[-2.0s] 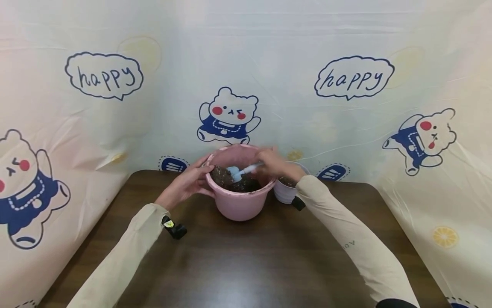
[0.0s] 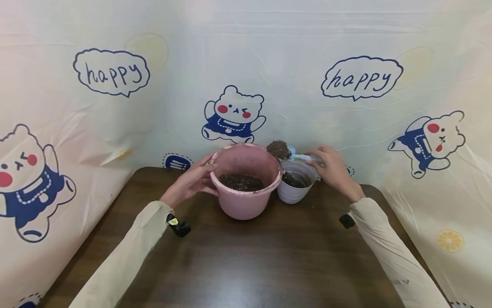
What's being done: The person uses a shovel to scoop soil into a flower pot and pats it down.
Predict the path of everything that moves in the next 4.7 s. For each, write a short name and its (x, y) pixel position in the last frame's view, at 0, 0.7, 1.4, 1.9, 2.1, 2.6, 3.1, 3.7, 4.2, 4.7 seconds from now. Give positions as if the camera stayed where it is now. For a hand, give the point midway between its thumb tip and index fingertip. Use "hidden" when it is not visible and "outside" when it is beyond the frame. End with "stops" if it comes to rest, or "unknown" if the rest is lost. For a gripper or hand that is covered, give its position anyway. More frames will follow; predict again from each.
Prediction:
small light blue shovel: (294, 156) (311, 164) (309, 174) (303, 181) (301, 185) (310, 167) (294, 148) (263, 173) (259, 182) (256, 186)
right hand: (299, 158) (316, 168) (314, 170) (306, 178) (305, 181) (319, 164) (297, 150) (263, 164) (254, 169) (252, 182)

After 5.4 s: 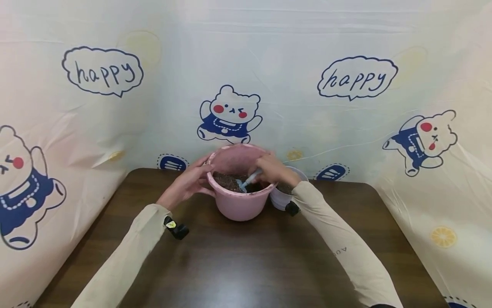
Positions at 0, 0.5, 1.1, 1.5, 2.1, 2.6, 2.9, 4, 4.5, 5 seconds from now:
small light blue shovel: (246, 183) (247, 177) (250, 168) (256, 165) (272, 160) (285, 163) (293, 165) (313, 173) (312, 168) (311, 164)
right hand: (243, 182) (249, 176) (252, 168) (258, 164) (276, 161) (288, 164) (297, 167) (316, 173) (317, 167) (319, 163)

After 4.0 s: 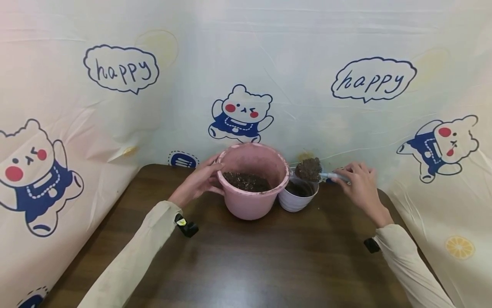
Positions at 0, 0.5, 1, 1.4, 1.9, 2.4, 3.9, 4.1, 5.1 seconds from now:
small light blue shovel: (324, 175) (323, 170) (321, 167) (317, 155) (288, 158) (262, 172) (253, 182) (254, 179) (262, 165)
right hand: (327, 176) (328, 169) (329, 166) (324, 156) (293, 157) (266, 164) (250, 179) (252, 176) (265, 165)

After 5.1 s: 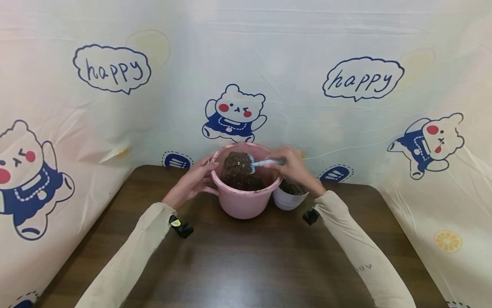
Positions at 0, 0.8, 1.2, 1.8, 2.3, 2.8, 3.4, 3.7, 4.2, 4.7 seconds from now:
small light blue shovel: (256, 164) (272, 159) (285, 160) (311, 167) (322, 176) (321, 172) (318, 164) (315, 154) (286, 149) (265, 165)
right hand: (259, 165) (275, 159) (289, 161) (316, 170) (327, 176) (326, 171) (326, 166) (322, 159) (293, 151) (267, 158)

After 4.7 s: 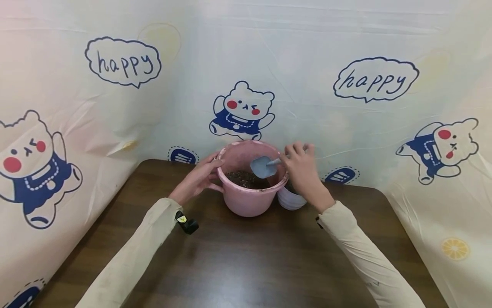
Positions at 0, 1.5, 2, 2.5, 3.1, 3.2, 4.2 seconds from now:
small light blue shovel: (272, 164) (261, 184) (252, 182) (253, 172) (258, 165) (261, 163) (273, 161)
right hand: (275, 157) (257, 185) (251, 180) (254, 170) (260, 165) (262, 163) (274, 161)

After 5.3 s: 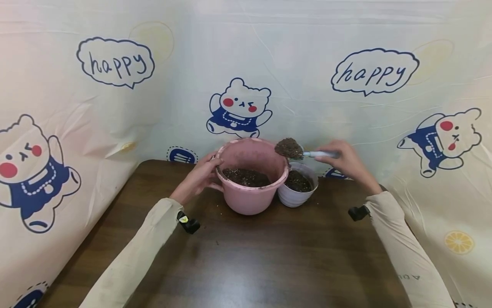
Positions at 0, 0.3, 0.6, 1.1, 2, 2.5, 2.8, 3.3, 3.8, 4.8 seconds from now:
small light blue shovel: (306, 154) (317, 157) (324, 163) (324, 169) (322, 153) (299, 142) (276, 150) (263, 162) (259, 165) (250, 176)
right hand: (310, 156) (320, 159) (327, 165) (327, 169) (332, 152) (308, 144) (281, 148) (266, 154) (257, 154) (251, 171)

